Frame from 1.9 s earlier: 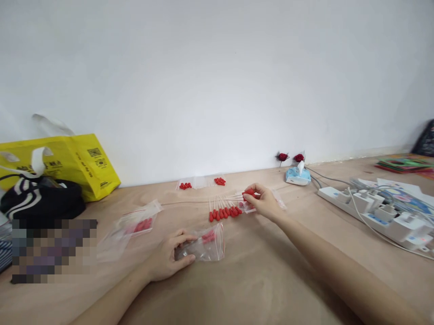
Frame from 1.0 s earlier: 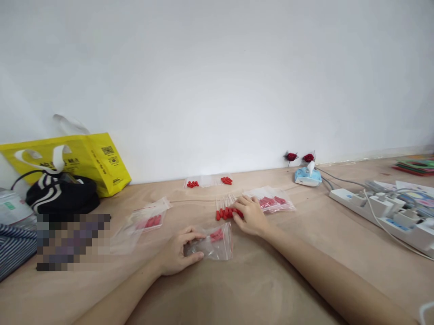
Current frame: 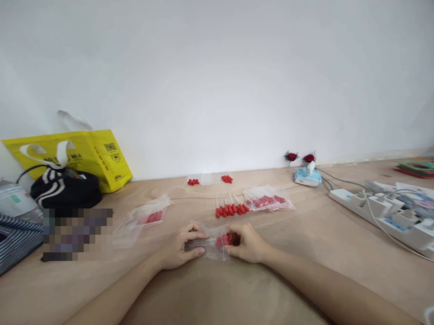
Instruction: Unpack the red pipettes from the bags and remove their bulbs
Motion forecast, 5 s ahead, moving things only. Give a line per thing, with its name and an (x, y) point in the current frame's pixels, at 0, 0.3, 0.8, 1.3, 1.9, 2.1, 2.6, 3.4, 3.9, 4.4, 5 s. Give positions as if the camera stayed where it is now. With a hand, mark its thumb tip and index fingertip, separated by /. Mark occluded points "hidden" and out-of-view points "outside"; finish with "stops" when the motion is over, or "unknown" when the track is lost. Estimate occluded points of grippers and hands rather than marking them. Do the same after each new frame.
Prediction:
clear zip bag: (209, 244) (210, 243) (210, 248) (210, 248) (210, 248) (210, 248) (210, 248) (211, 256) (132, 224) (122, 239) (122, 239)
clear zip bag: (147, 217) (147, 217) (147, 217) (147, 217) (147, 217) (147, 217) (147, 217) (147, 217) (147, 217) (149, 215) (186, 217)
bunch of red-bulb pipettes: (221, 240) (248, 226) (225, 222) (206, 211) (209, 208) (208, 208) (212, 209) stops
left hand: (204, 251)/(211, 239) (204, 251)/(211, 238) (218, 221)/(219, 229) (212, 201)/(211, 204) (216, 203)/(210, 205) (213, 204)/(206, 209) (215, 208)/(212, 207) (212, 245)/(209, 231) (130, 216)/(119, 215) (157, 222)/(159, 224) (188, 225)/(189, 227)
right hand: (225, 249)/(224, 243) (250, 227)/(253, 223) (236, 234)/(227, 236) (231, 243)/(231, 234) (231, 243)/(227, 237) (231, 242)/(227, 236) (230, 243)/(227, 237) (231, 243)/(224, 236) (231, 246)/(227, 240) stops

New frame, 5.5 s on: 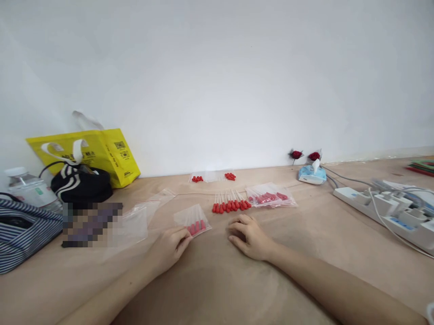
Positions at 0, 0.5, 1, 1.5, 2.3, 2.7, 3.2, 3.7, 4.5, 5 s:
clear zip bag: (193, 221) (205, 225) (205, 227) (204, 229) (207, 241) (206, 241) (205, 242) (206, 242) (202, 240) (197, 242)
bunch of red-bulb pipettes: hidden hidden hidden hidden (212, 236) (213, 235) (215, 235) (222, 236) (248, 219) (215, 214)
left hand: (192, 237)/(189, 247) (215, 245)/(208, 250) (216, 238)/(216, 243) (207, 229)/(207, 238) (203, 249)/(206, 234) (202, 247)/(206, 228) (201, 247)/(207, 228) (200, 247)/(207, 228) (196, 236)/(199, 223) (218, 207)/(220, 211)
right hand: (232, 239)/(228, 233) (222, 243)/(216, 245) (223, 237)/(224, 243) (222, 244)/(225, 247) (222, 248)/(217, 234) (219, 248)/(214, 233) (221, 243)/(216, 235) (232, 243)/(225, 237) (252, 223)/(247, 219) (219, 223)/(212, 213)

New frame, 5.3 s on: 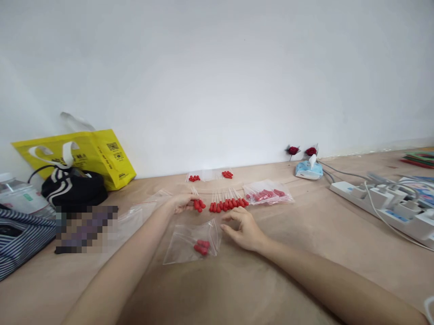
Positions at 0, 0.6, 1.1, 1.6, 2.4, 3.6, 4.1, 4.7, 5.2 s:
clear zip bag: (193, 243) (193, 243) (193, 243) (193, 244) (198, 239) (193, 261) (133, 228) (129, 228) (129, 228)
bunch of red-bulb pipettes: (199, 246) (199, 246) (199, 246) (197, 246) (208, 240) (231, 234) (229, 235) (223, 236) (204, 219)
right hand: (223, 228)/(220, 222) (219, 243)/(218, 245) (218, 243)/(217, 245) (215, 241)/(210, 243) (209, 255)/(208, 246) (234, 240)/(233, 237) (229, 242)/(235, 240) (219, 231)/(228, 239) (219, 243)/(220, 234)

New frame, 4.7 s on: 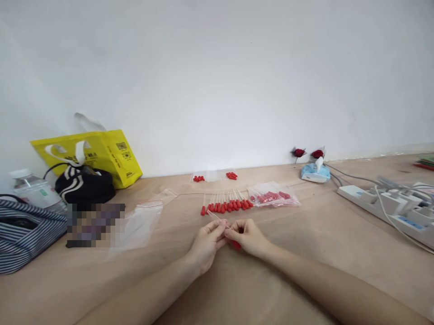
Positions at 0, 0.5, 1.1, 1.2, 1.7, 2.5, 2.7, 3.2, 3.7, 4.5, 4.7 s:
clear zip bag: hidden (274, 193) (274, 193) (274, 193) (270, 194) (247, 200) (221, 237) (212, 257) (208, 264) stops
bunch of red-bulb pipettes: (229, 235) (211, 219) (196, 207) (198, 208) (202, 207) stops
right hand: (223, 231)/(232, 239) (223, 243)/(224, 234) (228, 243)/(226, 233) (227, 241)/(225, 233) (264, 207)/(261, 196) (261, 182)/(265, 188) (234, 209)/(240, 217) (232, 242)/(231, 229) (227, 247)/(233, 226) (231, 243)/(231, 227) (234, 244)/(231, 226)

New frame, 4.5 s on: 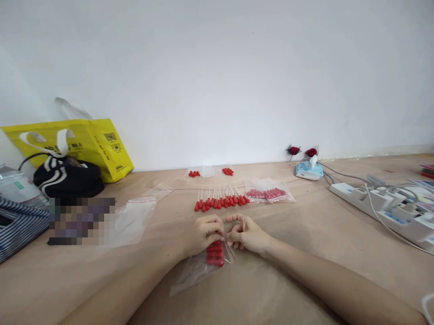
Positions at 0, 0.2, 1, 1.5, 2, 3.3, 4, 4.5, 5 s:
clear zip bag: (205, 262) (205, 262) (202, 264) (201, 264) (210, 252) (211, 239) (215, 238) (214, 237) (212, 241)
bunch of red-bulb pipettes: hidden hidden hidden hidden (215, 258) (226, 236) (237, 232) (250, 220) (244, 198)
bunch of red-bulb pipettes: hidden hidden hidden hidden (213, 240) (217, 231) (225, 228) stops
left hand: (222, 235)/(223, 240) (221, 234)/(222, 240) (218, 232)/(219, 239) (219, 237)/(219, 247) (199, 269)/(207, 233) (211, 242)/(218, 227) (210, 244)/(216, 228) (210, 244)/(215, 227) (218, 204)/(222, 211)
right hand: (227, 239)/(228, 223) (230, 240)/(227, 222) (225, 239)/(226, 242) (229, 244)/(232, 251) (233, 240)/(225, 243) (229, 247)/(227, 236) (242, 244)/(235, 233) (255, 225)/(255, 218) (245, 202)/(244, 200)

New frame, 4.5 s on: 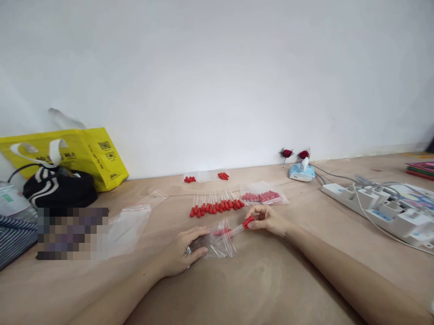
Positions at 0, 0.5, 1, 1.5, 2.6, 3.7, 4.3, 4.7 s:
clear zip bag: (210, 243) (207, 247) (207, 247) (207, 247) (205, 249) (212, 251) (208, 249) (207, 251)
bunch of red-bulb pipettes: (244, 225) (237, 202) (181, 210) (186, 211) stops
bunch of red-bulb pipettes: (218, 233) (218, 233) (218, 233) (218, 233) (219, 234) (238, 233) (248, 193) (222, 202)
left hand: (205, 250)/(211, 233) (212, 210)/(217, 216) (189, 205)/(186, 208) (197, 205)/(190, 206) (194, 214)/(187, 207) (208, 265)/(216, 239) (202, 268)/(214, 244) (200, 236)/(199, 239)
right hand: (249, 229)/(249, 222) (240, 206)/(238, 204) (233, 223)/(228, 219) (235, 224)/(232, 220) (226, 246)/(219, 234) (244, 244)/(242, 230) (249, 196)/(249, 193) (218, 201)/(215, 205)

